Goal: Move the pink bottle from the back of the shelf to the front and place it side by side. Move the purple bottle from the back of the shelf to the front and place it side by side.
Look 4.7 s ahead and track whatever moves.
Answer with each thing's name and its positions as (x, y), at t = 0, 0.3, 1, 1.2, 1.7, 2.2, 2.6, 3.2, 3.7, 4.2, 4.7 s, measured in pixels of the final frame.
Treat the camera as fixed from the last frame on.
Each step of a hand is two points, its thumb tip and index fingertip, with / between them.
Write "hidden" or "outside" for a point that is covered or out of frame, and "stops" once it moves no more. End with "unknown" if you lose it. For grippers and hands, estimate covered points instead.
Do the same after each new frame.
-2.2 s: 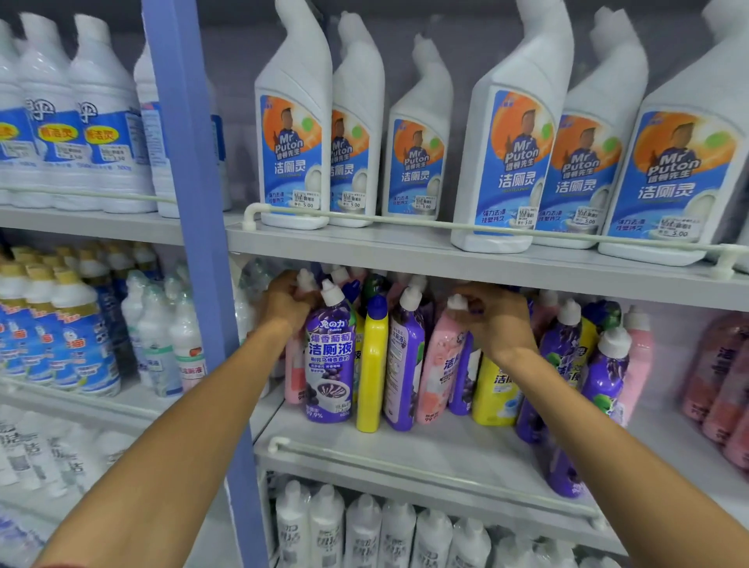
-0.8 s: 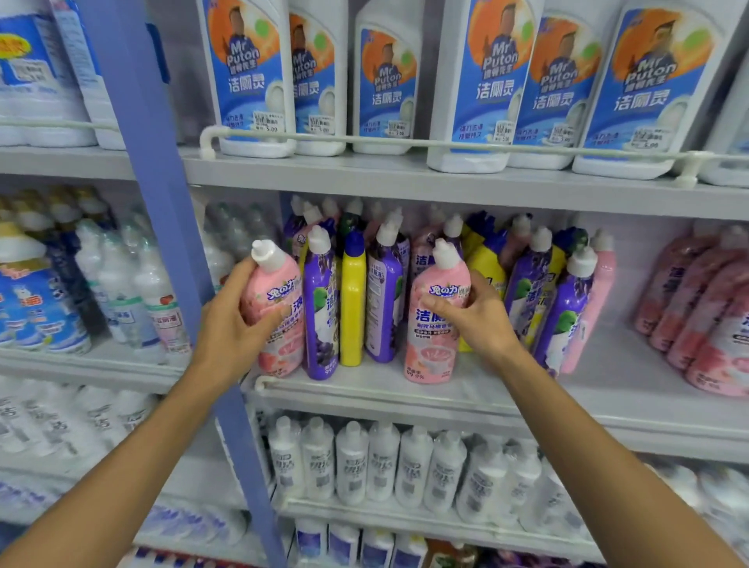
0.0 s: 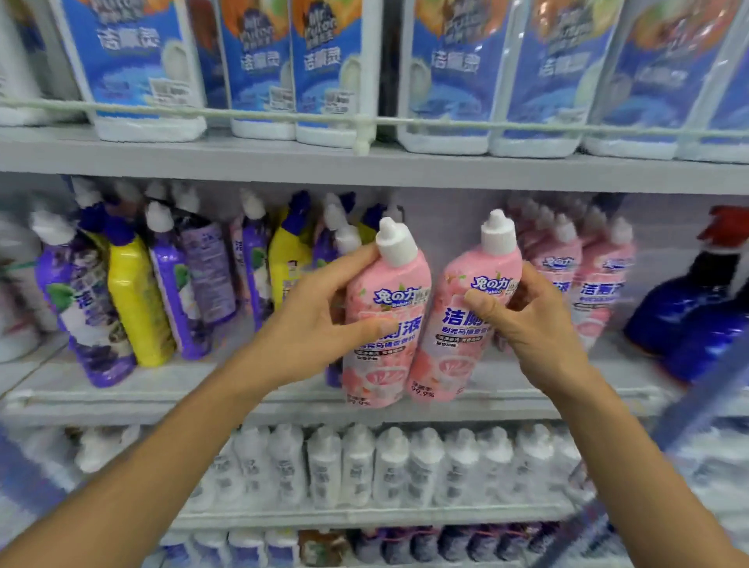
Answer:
pink bottle with white cap: (386, 319) (520, 308) (524, 306) (542, 307) (559, 307) stops
pink bottle with white cap: (466, 312) (581, 306) (574, 309) (597, 309) (615, 309) stops
left hand: (389, 325)/(387, 247) (520, 311)/(517, 249) (527, 333)/(506, 302) (537, 332)/(524, 303) (556, 336)/(536, 312) (555, 334)/(535, 308) (553, 337)/(537, 311) (481, 373)/(469, 324) (211, 389)/(209, 336) (262, 283)/(248, 246) (264, 253)/(257, 228)
right hand: (466, 298)/(476, 276) (579, 290)/(582, 270) (564, 325)/(591, 298) (595, 327)/(607, 300) (612, 333)/(631, 312) (608, 332)/(626, 310) (609, 334)/(625, 311) (578, 374)/(600, 331) (331, 352)/(363, 290) (331, 278)/(356, 229) (335, 272)/(350, 233)

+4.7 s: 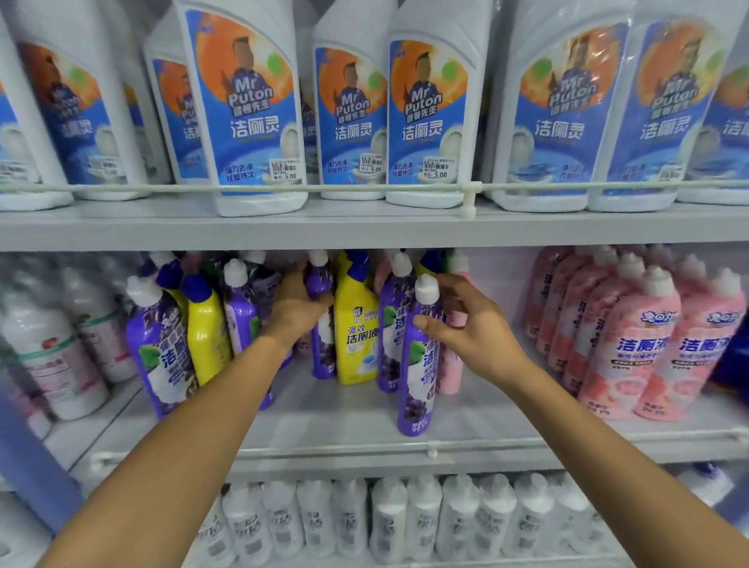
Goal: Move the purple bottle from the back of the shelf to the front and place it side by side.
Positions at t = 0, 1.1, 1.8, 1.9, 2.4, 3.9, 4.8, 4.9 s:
purple bottle with white cap: (322, 316) (237, 366) (188, 366) (186, 367) (187, 357) stops
purple bottle with white cap: (420, 357) (281, 366) (238, 365) stops
pink bottle with white cap: hidden (298, 294) (298, 294) (298, 294) (298, 294) (315, 300) (336, 356) (371, 357)
pink bottle with white cap: (453, 328) (453, 328) (453, 328) (453, 328) (453, 328) (456, 327) (483, 343) (494, 346)
left hand: (329, 301)/(319, 276) (243, 352)/(229, 303) (192, 356)/(167, 302) (191, 356)/(165, 300) (182, 346)/(157, 305) (319, 263)/(311, 259) (361, 356)/(340, 325) (385, 356)/(368, 328)
right hand: (417, 323)/(427, 283) (269, 339)/(284, 325) (227, 353)/(248, 325) (222, 355)/(247, 324) (257, 352)/(277, 319) (447, 297)/(463, 255) (466, 341)/(473, 307) (476, 344)/(478, 308)

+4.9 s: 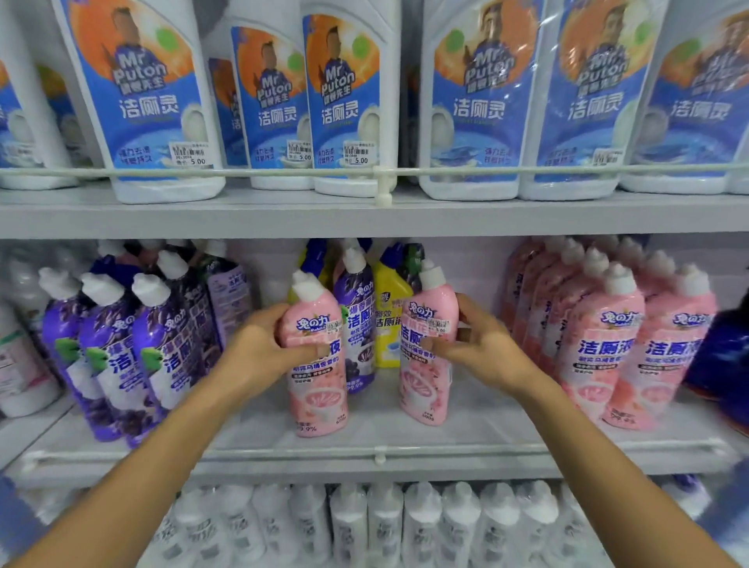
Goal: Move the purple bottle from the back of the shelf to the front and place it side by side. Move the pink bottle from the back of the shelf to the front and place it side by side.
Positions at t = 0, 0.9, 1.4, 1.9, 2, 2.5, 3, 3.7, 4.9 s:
pink bottle with white cap: (316, 357) (375, 342) (373, 339) (373, 337) (373, 337) (372, 337) (408, 336) (478, 334) (500, 305)
pink bottle with white cap: (427, 345) (490, 324) (478, 310) (482, 293) (488, 290) (489, 286) (470, 287) stops
purple bottle with white cap: (355, 320) (355, 320) (355, 320) (355, 320) (355, 320) (355, 320) (355, 320) (355, 319) (251, 335)
left hand: (326, 356)/(312, 326) (390, 352)/(369, 323) (383, 352)/(366, 325) (379, 353)/(364, 329) (379, 355)/(362, 330) (380, 356)/(363, 332) (407, 359)/(402, 328) (362, 341)/(352, 328) (255, 347)/(229, 332)
right hand: (426, 345)/(431, 306) (479, 347)/(499, 325) (453, 340)/(490, 327) (456, 327)/(494, 324) (462, 323)/(498, 321) (466, 319)/(499, 318) (464, 368)/(475, 339) (476, 371)/(494, 343) (475, 325)/(518, 314)

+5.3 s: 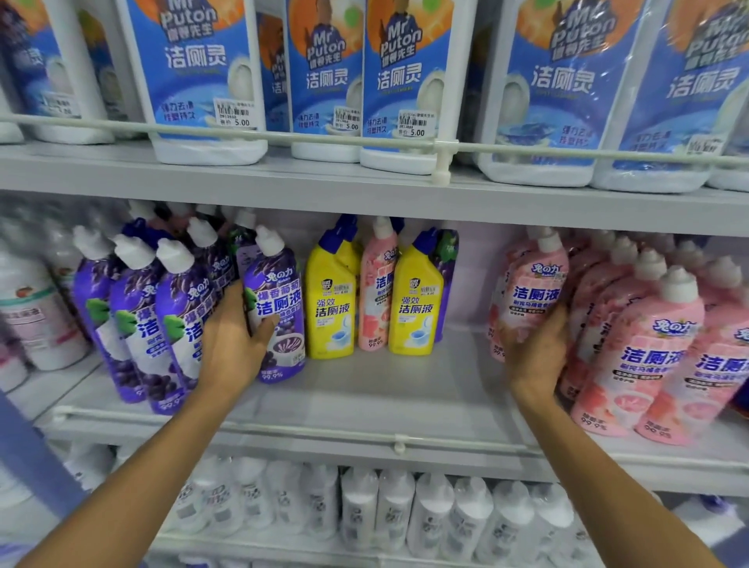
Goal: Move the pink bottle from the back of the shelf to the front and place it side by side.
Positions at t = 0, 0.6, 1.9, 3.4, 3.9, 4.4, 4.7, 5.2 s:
pink bottle with white cap: (377, 285) (377, 285) (381, 288) (386, 324) (491, 330) (534, 315) stops
yellow bottle with blue cap: (331, 299) (335, 299) (332, 319) (328, 302) stops
yellow bottle with blue cap: (415, 296) (415, 297) (431, 300) (430, 291) stops
left hand: (276, 323)/(249, 295) (339, 286)/(329, 248) (387, 258)/(377, 230) (383, 322)/(371, 288) (481, 331)/(474, 302) (519, 319)/(520, 288) (525, 316)/(522, 284) (514, 328)/(504, 291)
right hand: (498, 323)/(552, 307) (414, 298)/(435, 270) (431, 293)/(455, 275) (387, 335)/(398, 305) (491, 341)/(504, 313) (535, 341)/(560, 311) (533, 340)/(564, 311) (526, 345)/(555, 319)

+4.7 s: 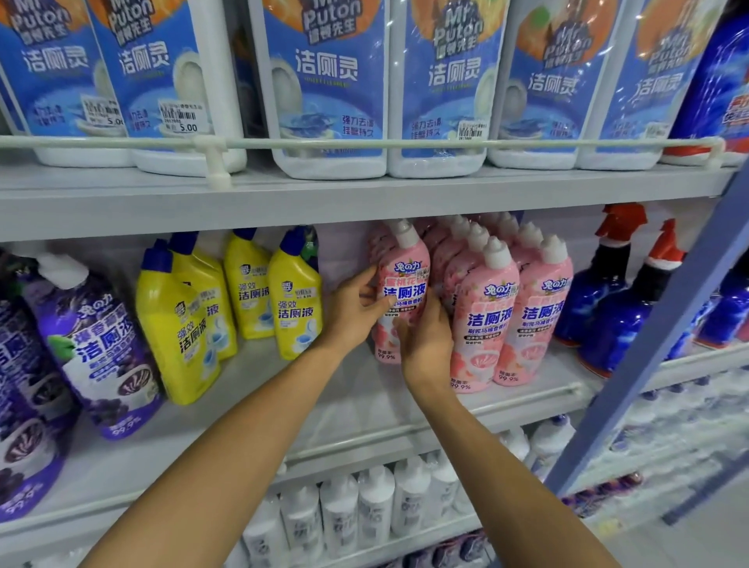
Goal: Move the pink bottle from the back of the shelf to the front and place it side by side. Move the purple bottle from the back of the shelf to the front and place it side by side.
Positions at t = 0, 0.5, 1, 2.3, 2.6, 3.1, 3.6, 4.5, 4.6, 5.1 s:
purple bottle with white cap: outside outside outside (64, 405) (157, 350) (186, 327) (165, 309) stops
purple bottle with white cap: outside outside outside (147, 385) (217, 336) (239, 314) (206, 304) stops
purple bottle with white cap: hidden hidden hidden outside outside outside outside outside outside (45, 410)
left hand: (391, 301)/(384, 269) (379, 315)/(367, 280) (15, 418)/(22, 352) (90, 379)/(66, 365) (178, 336)/(152, 326) (203, 322)/(179, 312) outside outside outside outside
right hand: (402, 321)/(424, 288) (392, 329)/(417, 298) (125, 365)/(159, 301) (111, 366)/(145, 293) (190, 320)/(218, 260) (229, 304)/(254, 259) (109, 378)/(147, 312) outside outside (44, 323)/(85, 303)

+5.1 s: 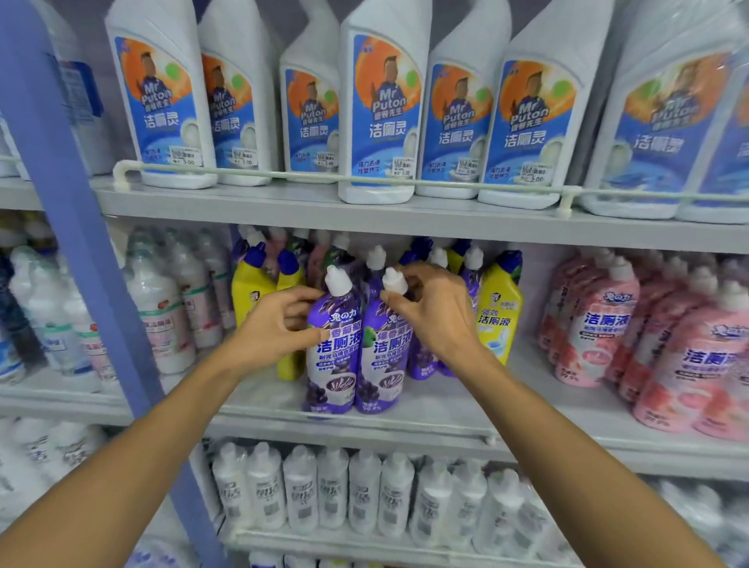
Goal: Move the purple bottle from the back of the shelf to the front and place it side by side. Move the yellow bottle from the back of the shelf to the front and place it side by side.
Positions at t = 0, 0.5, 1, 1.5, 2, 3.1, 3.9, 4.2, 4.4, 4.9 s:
purple bottle with white cap: (334, 342) (447, 336) (445, 326) (442, 317) stops
purple bottle with white cap: (384, 343) (502, 338) (506, 315) (481, 299) stops
yellow bottle with blue cap: (253, 293) (253, 293) (253, 293) (253, 293) (253, 293) (316, 337) (396, 344) stops
yellow bottle with blue cap: (290, 314) (290, 314) (290, 314) (290, 314) (290, 314) (342, 347) (467, 351) (459, 346) stops
left hand: (332, 339)/(330, 302) (440, 342)/(434, 314) (441, 330)/(431, 309) (352, 333)/(338, 299) (242, 318)/(227, 290) (329, 336)/(324, 323) (400, 341)/(391, 325) (375, 342)/(371, 320) (328, 325)/(325, 301) (264, 283)/(252, 260)
right hand: (390, 290)/(405, 282) (482, 338)/(517, 308) (492, 324)/(515, 301) (489, 339)/(511, 305) (310, 322)/(336, 279) (327, 329)/(356, 293) (449, 327)/(505, 310) (444, 343)/(495, 316) (388, 343)/(426, 306) (263, 282)/(300, 246)

